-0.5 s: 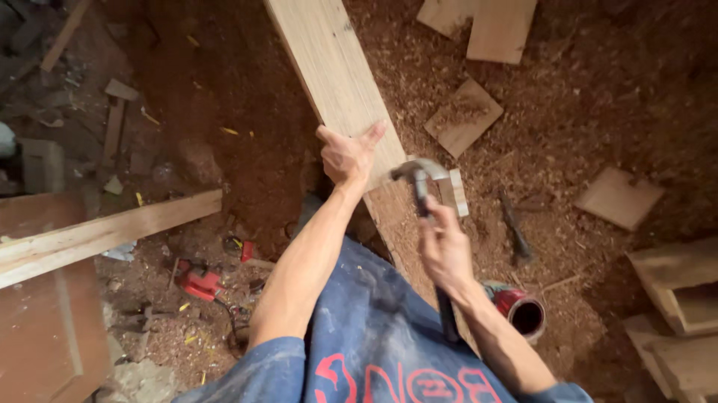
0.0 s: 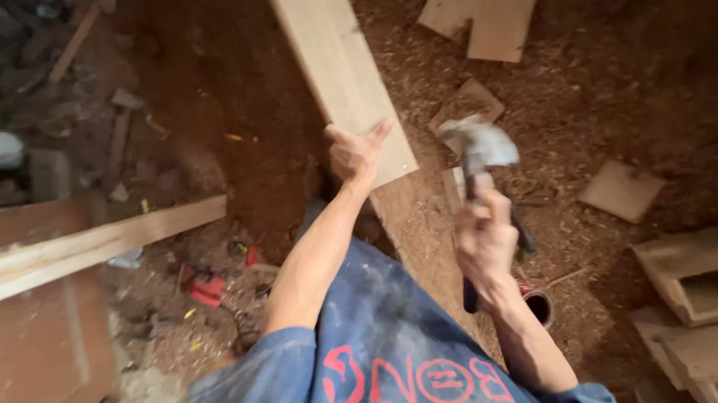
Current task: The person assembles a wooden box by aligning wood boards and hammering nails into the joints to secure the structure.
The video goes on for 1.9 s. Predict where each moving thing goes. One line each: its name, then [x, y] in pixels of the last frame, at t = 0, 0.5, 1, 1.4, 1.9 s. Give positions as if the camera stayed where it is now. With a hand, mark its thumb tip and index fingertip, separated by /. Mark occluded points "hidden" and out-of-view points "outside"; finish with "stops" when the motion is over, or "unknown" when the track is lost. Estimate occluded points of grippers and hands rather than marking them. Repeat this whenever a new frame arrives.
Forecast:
claw hammer with black handle: [477, 213] [469, 240] [445, 261] [458, 257] [449, 264]
long pale wooden board: [341, 73] [343, 59] [341, 59] [352, 58] [352, 55]
left hand: [393, 126]/[342, 134] [393, 124]/[336, 123] [427, 158]/[412, 145] [429, 162]/[415, 149] [429, 164]/[414, 151]
right hand: [473, 210]/[476, 205] [461, 230]/[479, 202] [439, 248]/[441, 215] [451, 249]/[443, 221] [434, 264]/[438, 225]

